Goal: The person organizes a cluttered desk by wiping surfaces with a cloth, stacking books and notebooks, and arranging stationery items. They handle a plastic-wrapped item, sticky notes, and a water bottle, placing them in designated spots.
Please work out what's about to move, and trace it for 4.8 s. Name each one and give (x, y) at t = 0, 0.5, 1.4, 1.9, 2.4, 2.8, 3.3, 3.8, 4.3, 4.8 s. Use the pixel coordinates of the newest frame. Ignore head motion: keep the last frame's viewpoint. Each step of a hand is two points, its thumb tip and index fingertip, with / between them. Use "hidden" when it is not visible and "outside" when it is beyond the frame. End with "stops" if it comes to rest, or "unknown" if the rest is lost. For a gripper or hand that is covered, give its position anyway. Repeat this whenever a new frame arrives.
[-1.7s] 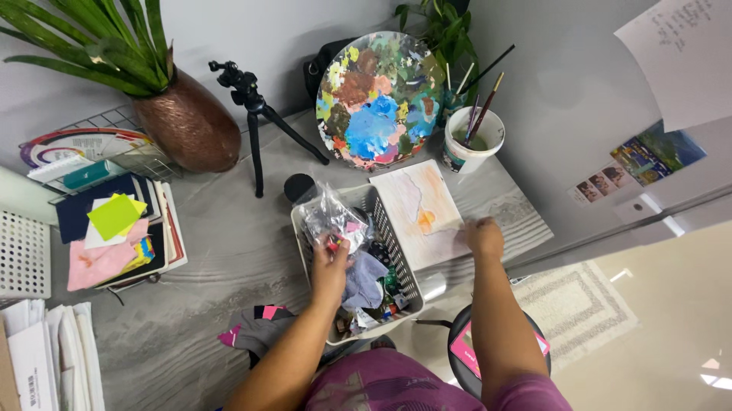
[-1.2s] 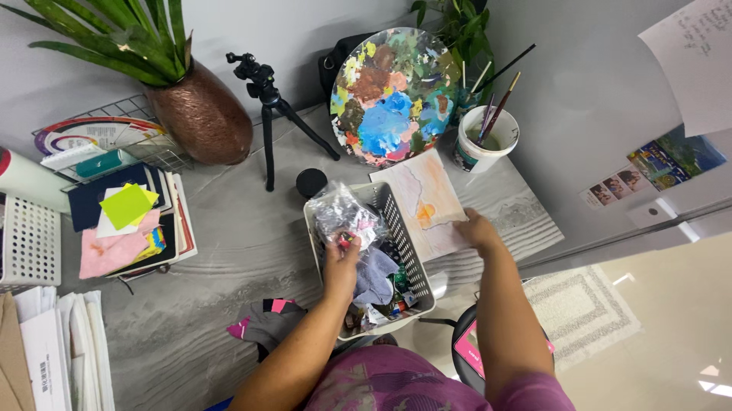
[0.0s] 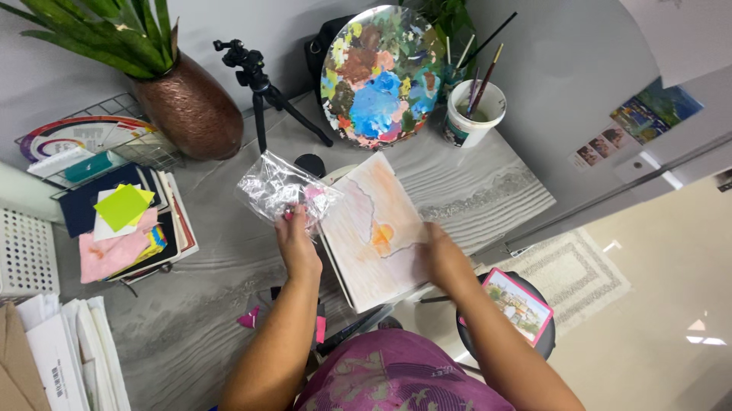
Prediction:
clear plastic bag with small red and pink items: (286, 193) (334, 210) (421, 146) (446, 158) stops
pastel sunset drawing: (375, 232) (395, 228) (441, 176) (447, 177) (444, 167) stops
white perforated basket of paint supplies: (361, 242) (383, 234) (426, 185) (434, 186) (435, 177) stops
gray and pink wiping cloth: (286, 320) (286, 320) (286, 320) (286, 320) (297, 323) (362, 279) (412, 272) (518, 186) (500, 240) (319, 246)
left hand: (296, 209)/(296, 206) (348, 229)/(342, 216) (435, 158)/(420, 152) (443, 162)/(411, 141) (259, 298)/(241, 290) (255, 324)/(246, 317) (389, 264)/(386, 255) (414, 237)/(410, 230) (350, 254)/(347, 247) (201, 398)/(199, 392)
right hand: (419, 247)/(426, 227) (471, 232)/(450, 232) (518, 173)/(512, 170) (527, 174)/(534, 161) (287, 318)/(270, 295) (336, 292)/(321, 279) (416, 290)/(407, 277) (521, 180)/(516, 167) (492, 243)/(487, 225) (284, 279)/(275, 273)

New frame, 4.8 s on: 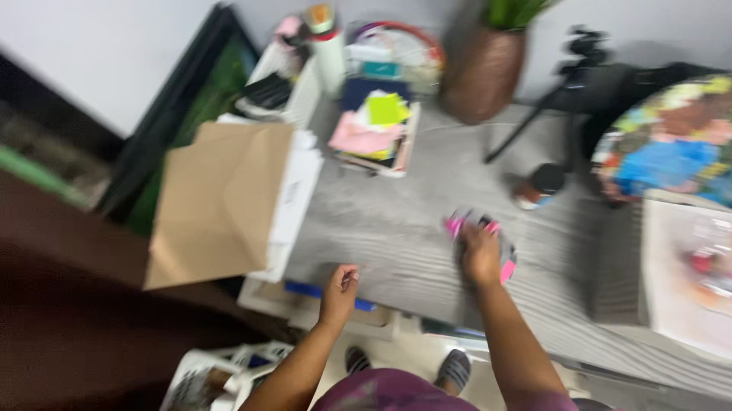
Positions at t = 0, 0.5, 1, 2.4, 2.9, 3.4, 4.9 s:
gray and pink wiping cloth: (483, 242) (380, 263) (423, 213) (399, 272) (399, 272) (399, 272) (420, 148)
small light pink cloth: (364, 136) (364, 136) (364, 136) (406, 178) (420, 204) (478, 240) (494, 240)
green sticky notes with white pad: (384, 111) (384, 111) (384, 111) (408, 137) (432, 162) (495, 196) (500, 193)
navy blue Holy Bible: (375, 95) (375, 95) (375, 95) (388, 129) (414, 151) (472, 180) (494, 180)
left hand: (358, 276)/(359, 270) (329, 272)/(329, 266) (358, 208)/(355, 203) (358, 157)/(364, 179) (377, 158)/(375, 177) (443, 182)/(445, 203) (335, 213)/(317, 194)
right hand: (466, 244)/(461, 235) (358, 276)/(345, 263) (412, 200)/(410, 192) (438, 157)/(437, 159) (462, 195)/(463, 193) (518, 232)/(519, 232) (390, 137)/(402, 119)

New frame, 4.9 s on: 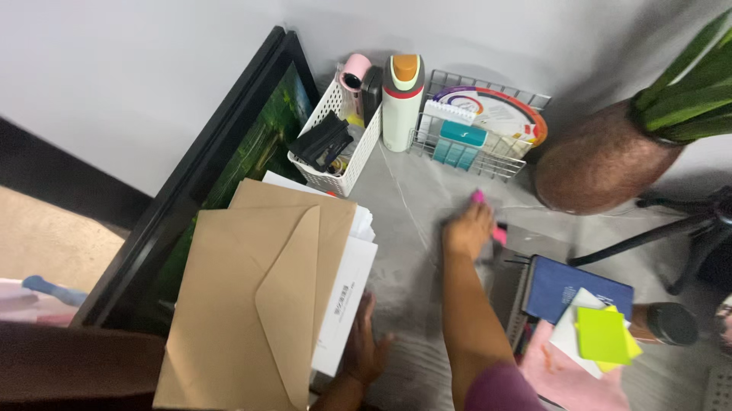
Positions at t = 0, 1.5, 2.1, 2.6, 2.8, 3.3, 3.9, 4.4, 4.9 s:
gray and pink wiping cloth: (480, 223) outside outside outside stops
small light pink cloth: (568, 374) (568, 374) (565, 371) (481, 350) (450, 365) (457, 394) stops
green sticky notes with white pad: (599, 335) (599, 335) (599, 335) (599, 335) (599, 335) (585, 344) (526, 356) (493, 390) (458, 362)
left hand: (389, 333)/(367, 299) (558, 381)/(545, 369) (549, 368)/(539, 349) (452, 338)/(448, 332) (425, 341)/(415, 325) (551, 334)/(543, 322) (502, 370)/(493, 346) (483, 399)/(476, 361) (449, 370)/(448, 347)
right hand: (458, 221)/(474, 200) outside outside outside (678, 403)/(685, 391) (620, 387)/(643, 365) (563, 391)/(572, 369) (517, 393)/(518, 373) (471, 382)/(476, 363)

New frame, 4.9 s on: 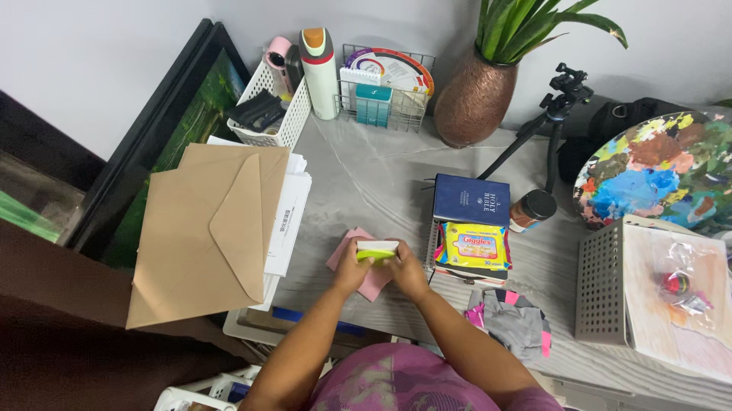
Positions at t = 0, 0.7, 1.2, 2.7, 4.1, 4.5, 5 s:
gray and pink wiping cloth: (509, 322) (509, 322) (509, 322) (502, 173) (416, 233) (472, 232) (537, 264)
green sticky notes with white pad: (376, 250) (382, 243) (365, 212) (373, 223) (373, 223) (373, 223) hidden
navy blue Holy Bible: (471, 201) (471, 201) (471, 201) (452, 198) (412, 194) (361, 210) (357, 211)
left hand: (371, 258)/(368, 241) (371, 251)/(365, 238) (352, 213)/(349, 201) (445, 200)/(439, 185) (380, 221)/(387, 205) (345, 221)/(347, 218) (355, 226)/(335, 219)
right hand: (386, 260)/(388, 246) (391, 255)/(390, 249) (442, 293)/(442, 280) (497, 189)/(497, 171) (434, 201)/(420, 193) (495, 230)/(487, 221) (554, 262)/(553, 255)

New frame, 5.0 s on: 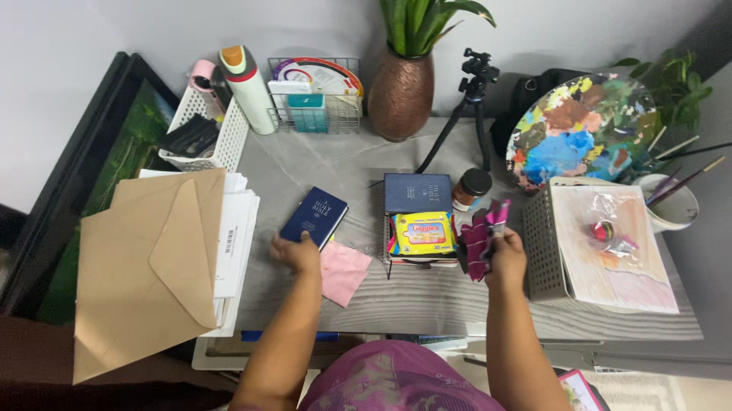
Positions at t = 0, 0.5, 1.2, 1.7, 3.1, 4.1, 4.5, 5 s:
gray and pink wiping cloth: (483, 239) (466, 234) (516, 243) (473, 193) (328, 201) (402, 167) (356, 226) (461, 210)
navy blue Holy Bible: (417, 193) (417, 193) (417, 193) (420, 193) (350, 197) (356, 181) (326, 197) (313, 217)
yellow pack of wipes: (422, 234) (424, 234) (489, 269) stops
left hand: (308, 234)/(286, 231) (412, 237)/(401, 236) (494, 301)/(492, 286) (386, 201)/(382, 201) (343, 229)/(340, 215) (324, 216)/(328, 200) (304, 228)/(306, 224) (310, 238)/(298, 236)
right hand: (497, 234)/(495, 228) (470, 237)/(468, 234) (526, 254)/(527, 248) (474, 215)/(476, 200) (342, 219)/(327, 202) (414, 173)/(397, 159) (380, 202)/(371, 197) (471, 202)/(469, 197)

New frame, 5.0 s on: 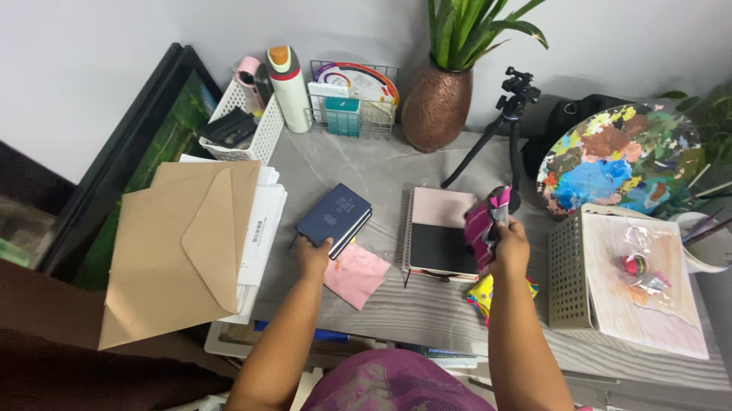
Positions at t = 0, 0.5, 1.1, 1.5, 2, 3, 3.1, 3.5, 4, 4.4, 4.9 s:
gray and pink wiping cloth: (486, 227) (438, 241) (443, 237) (433, 240) (430, 247) (482, 188) (429, 229) (454, 177) (438, 244) (463, 237) (449, 229)
black notebook: (443, 249) (443, 249) (443, 249) (443, 249) (443, 251) (466, 223) (452, 216) (414, 220) (326, 210) stops
left hand: (332, 239)/(320, 235) (417, 257)/(404, 247) (411, 260)/(406, 252) (410, 260)/(405, 251) (412, 261)/(408, 252) (425, 238)/(429, 233) (417, 236)/(420, 231) (383, 241)/(386, 238) (314, 227)/(313, 227) (355, 239)/(346, 223) (419, 262)/(409, 240)
right hand: (497, 220)/(496, 215) (436, 258)/(428, 242) (449, 249)/(444, 237) (425, 251)/(425, 237) (426, 261)/(417, 243) (485, 219)/(472, 213) (452, 220)/(438, 216) (459, 196)/(443, 186) (456, 230)/(448, 225) (469, 244)/(472, 230) (444, 241)/(439, 221)

